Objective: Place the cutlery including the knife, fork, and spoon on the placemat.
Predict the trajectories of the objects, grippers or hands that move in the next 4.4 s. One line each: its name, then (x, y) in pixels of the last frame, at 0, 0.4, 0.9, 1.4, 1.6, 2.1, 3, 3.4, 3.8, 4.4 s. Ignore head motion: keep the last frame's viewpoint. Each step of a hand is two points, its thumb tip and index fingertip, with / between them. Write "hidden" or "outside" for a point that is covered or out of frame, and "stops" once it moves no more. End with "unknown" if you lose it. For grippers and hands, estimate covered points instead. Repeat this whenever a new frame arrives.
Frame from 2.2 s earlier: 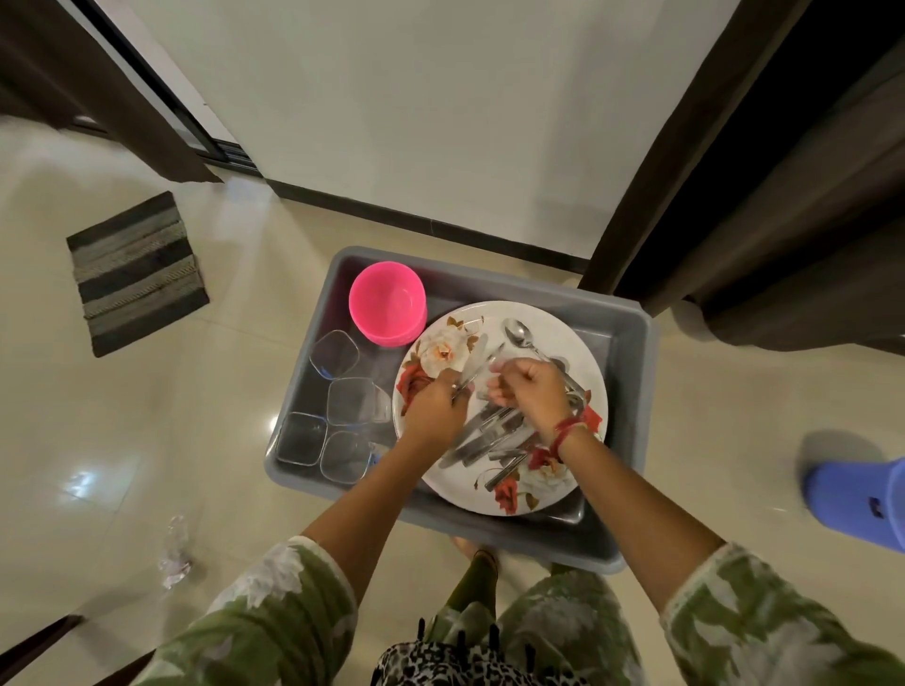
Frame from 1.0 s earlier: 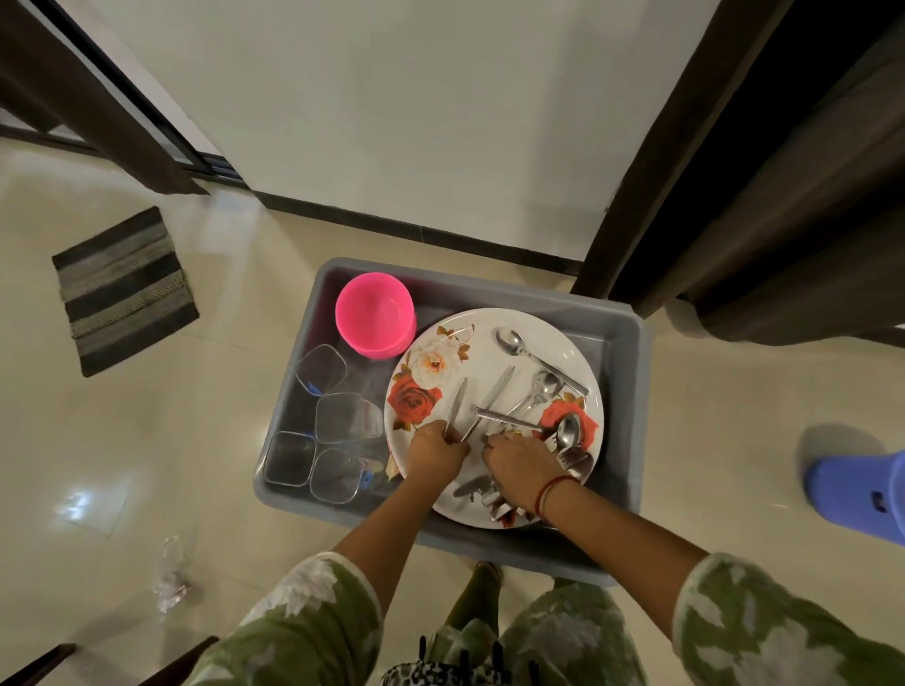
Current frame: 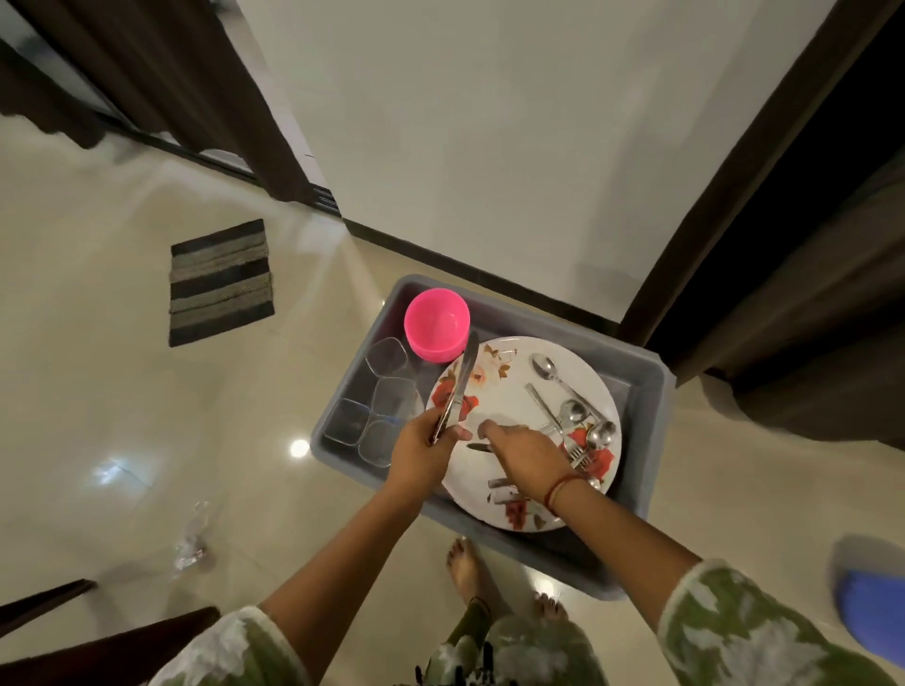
steel table knife: (488, 448) (565, 425) (254, 643) outside outside hidden hidden outside outside hidden
steel table knife: (455, 392) (413, 445) outside outside outside hidden hidden hidden outside hidden
steel table knife: (454, 395) (411, 447) outside outside outside hidden hidden hidden hidden hidden
steel table knife: (452, 396) (410, 449) outside outside outside hidden hidden hidden hidden hidden
left hand: (462, 428)/(468, 419) (425, 480)/(438, 492) outside outside outside unknown
right hand: (499, 460)/(479, 423) (590, 400)/(581, 395) (301, 507)/(283, 529) outside outside outside unknown

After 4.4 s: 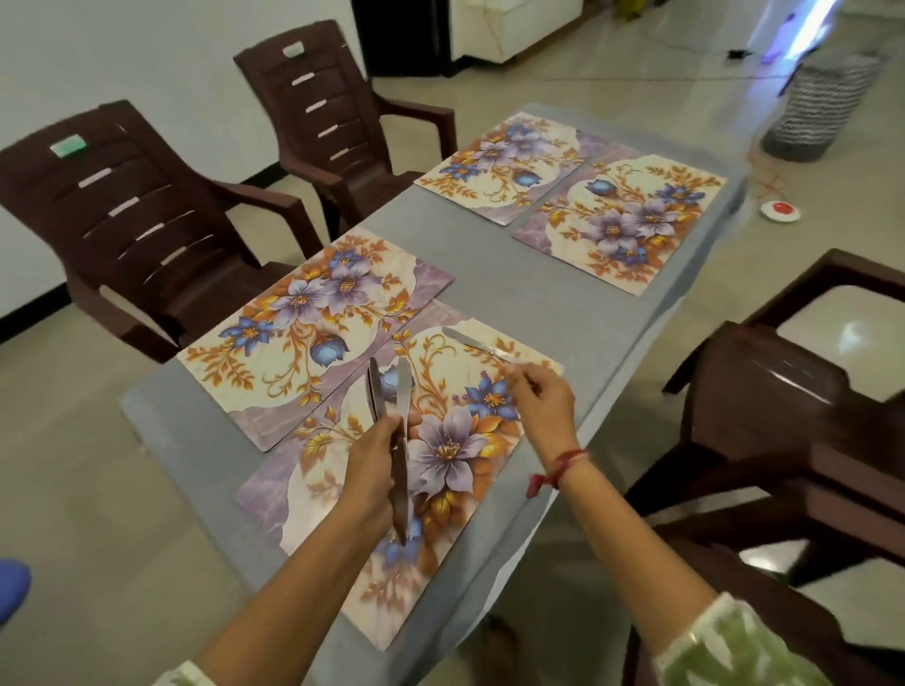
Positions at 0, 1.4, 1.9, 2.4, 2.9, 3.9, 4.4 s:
steel table knife: (402, 441) hidden hidden hidden outside outside (872, 111)
steel table knife: (380, 414) hidden hidden hidden outside outside outside
steel table knife: (379, 414) hidden hidden hidden outside outside outside

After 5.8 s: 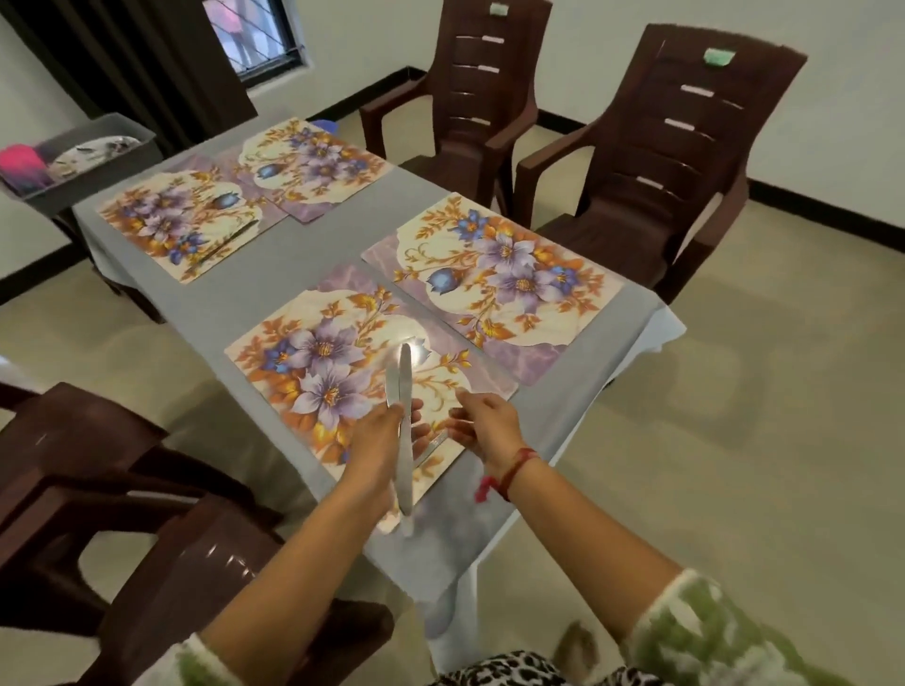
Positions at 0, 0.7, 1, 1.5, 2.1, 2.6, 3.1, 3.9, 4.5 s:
steel table knife: (404, 427) (675, 263) (670, 221) (585, 149) (478, 188) (440, 212) (440, 214) (426, 224) (426, 224)
steel table knife: (396, 431) (699, 300) (680, 235) (577, 188) (500, 232) (486, 257) (488, 259) (593, 130) (855, 53)
left hand: (399, 404)/(422, 409) (679, 250)/(689, 247) (663, 207)/(676, 197) (565, 174)/(570, 168) (473, 226)/(473, 212) (459, 256)/(459, 242) (460, 258)/(459, 246) (583, 123)/(578, 111) (841, 52)/(842, 48)
right hand: (453, 392)/(453, 403) (709, 276)/(710, 291) (707, 229)/(711, 228) (605, 138)/(609, 133) (421, 162)/(425, 184) (409, 243)/(401, 243) (407, 239)/(404, 243) (615, 141)/(617, 138) (874, 54)/(877, 48)

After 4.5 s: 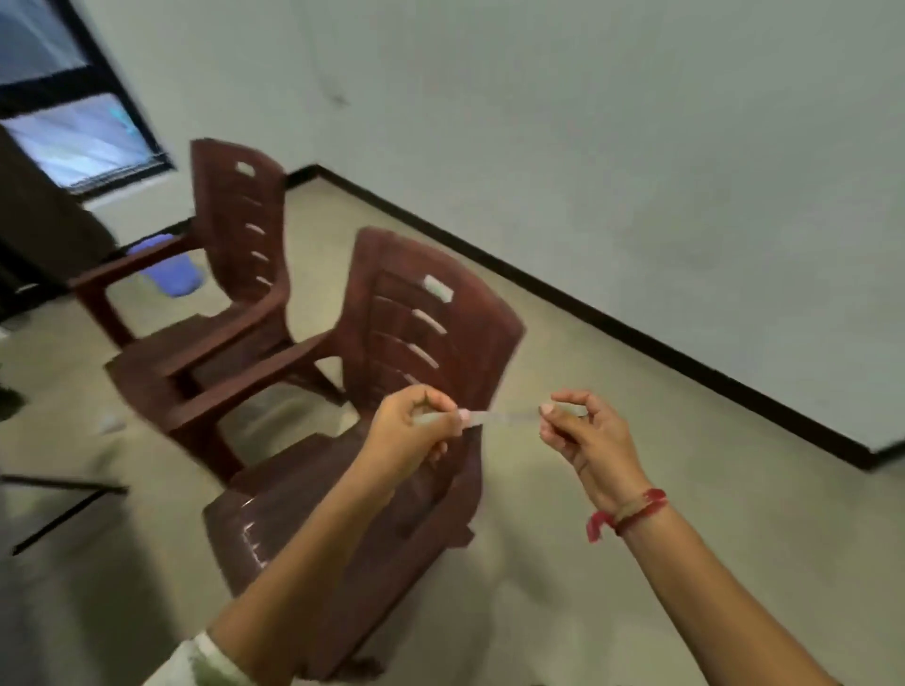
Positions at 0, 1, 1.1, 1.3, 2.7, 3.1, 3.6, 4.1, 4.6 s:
steel table knife: (498, 416) (449, 120) (431, 108) (406, 89) (86, 112) outside outside outside outside
left hand: (463, 418)/(454, 418) (428, 105)/(424, 104) (412, 102)/(406, 103) (384, 91)/(370, 94) (85, 135)/(86, 131) outside outside outside outside
right hand: (544, 409)/(551, 397) (474, 131)/(478, 151) (452, 120)/(468, 138) (421, 99)/(437, 112) (105, 140)/(116, 139) outside outside outside outside

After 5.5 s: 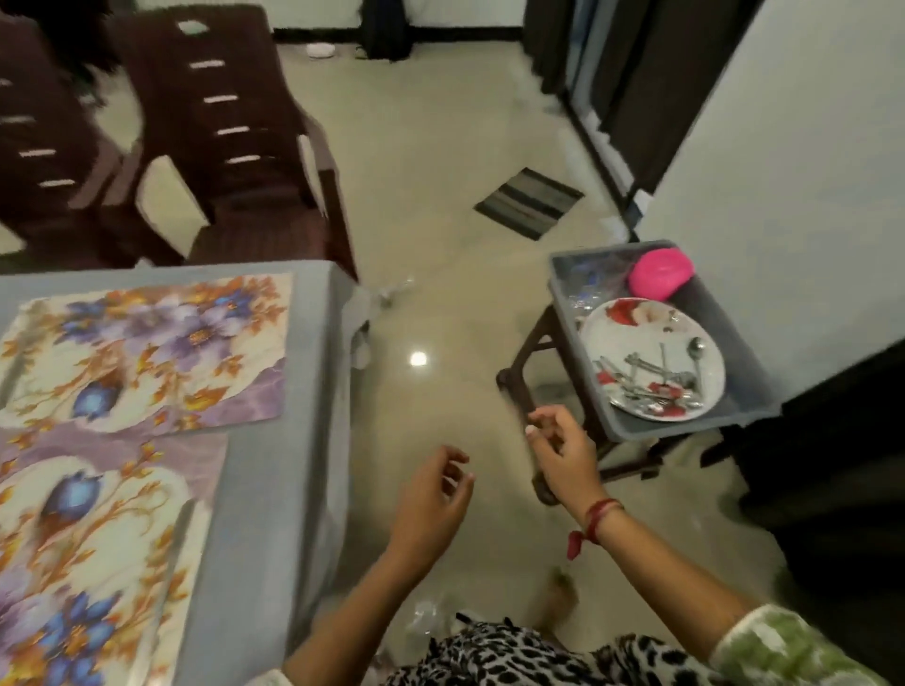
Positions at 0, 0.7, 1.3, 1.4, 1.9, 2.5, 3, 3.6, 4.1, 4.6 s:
bunch of steel forks: (653, 376) (653, 376) (653, 376) (653, 376) (666, 388) (648, 307) (630, 308) (628, 300) (639, 313) (641, 303)
steel spoon: hidden hidden (710, 315) (710, 315) (710, 315) (710, 315) (710, 315) (710, 315) (710, 315) (681, 347)
left hand: (471, 475)/(468, 463) (644, 382)/(639, 377) (635, 323)/(639, 325) (637, 322)/(640, 326) (645, 306)/(649, 309) (675, 307)/(660, 310) (655, 303)/(655, 304) (664, 298)/(653, 305) (675, 307)/(667, 312) (670, 297)/(665, 307)
right hand: (529, 432)/(530, 421) (723, 405)/(722, 402) (638, 363)/(643, 366) (646, 361)/(642, 364) (666, 352)/(673, 348) (639, 287)/(635, 289) (646, 374)/(643, 363) (625, 353)/(634, 339) (657, 303)/(658, 296) (666, 349)/(684, 361)

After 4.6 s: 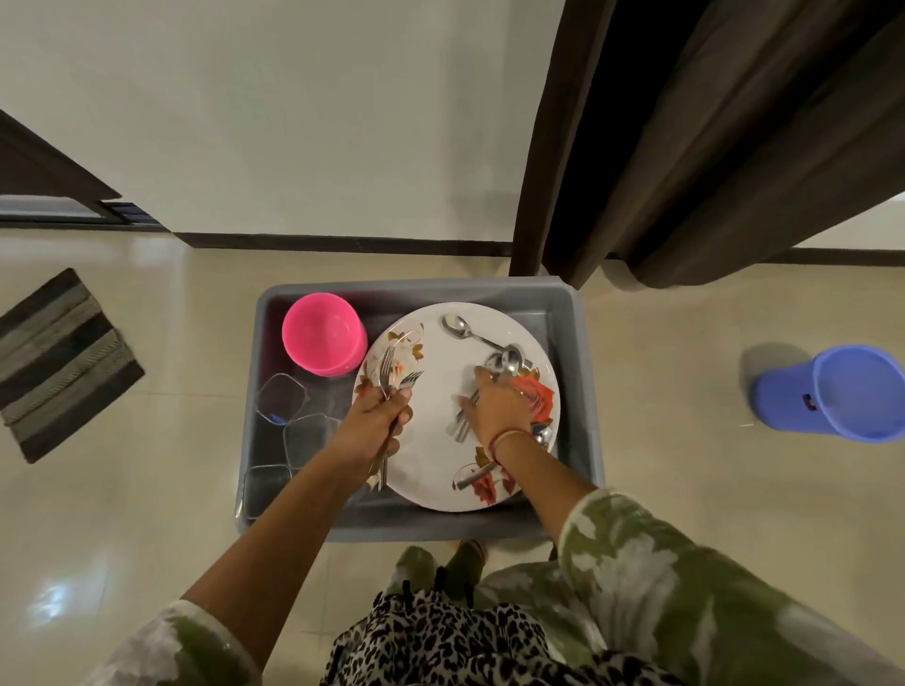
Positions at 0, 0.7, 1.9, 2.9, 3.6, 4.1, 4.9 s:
bunch of steel forks: (387, 413) (368, 432) (354, 494) outside outside outside outside
steel fork: (467, 419) (470, 398) (468, 425) hidden hidden hidden outside
steel spoon: (478, 388) (434, 386) (433, 409) hidden hidden hidden hidden
left hand: (407, 391)/(414, 396) (391, 411)/(399, 415) (356, 469)/(369, 471) outside unknown
right hand: (463, 393)/(479, 367) (429, 434)/(428, 391) (463, 401)/(467, 409) outside unknown

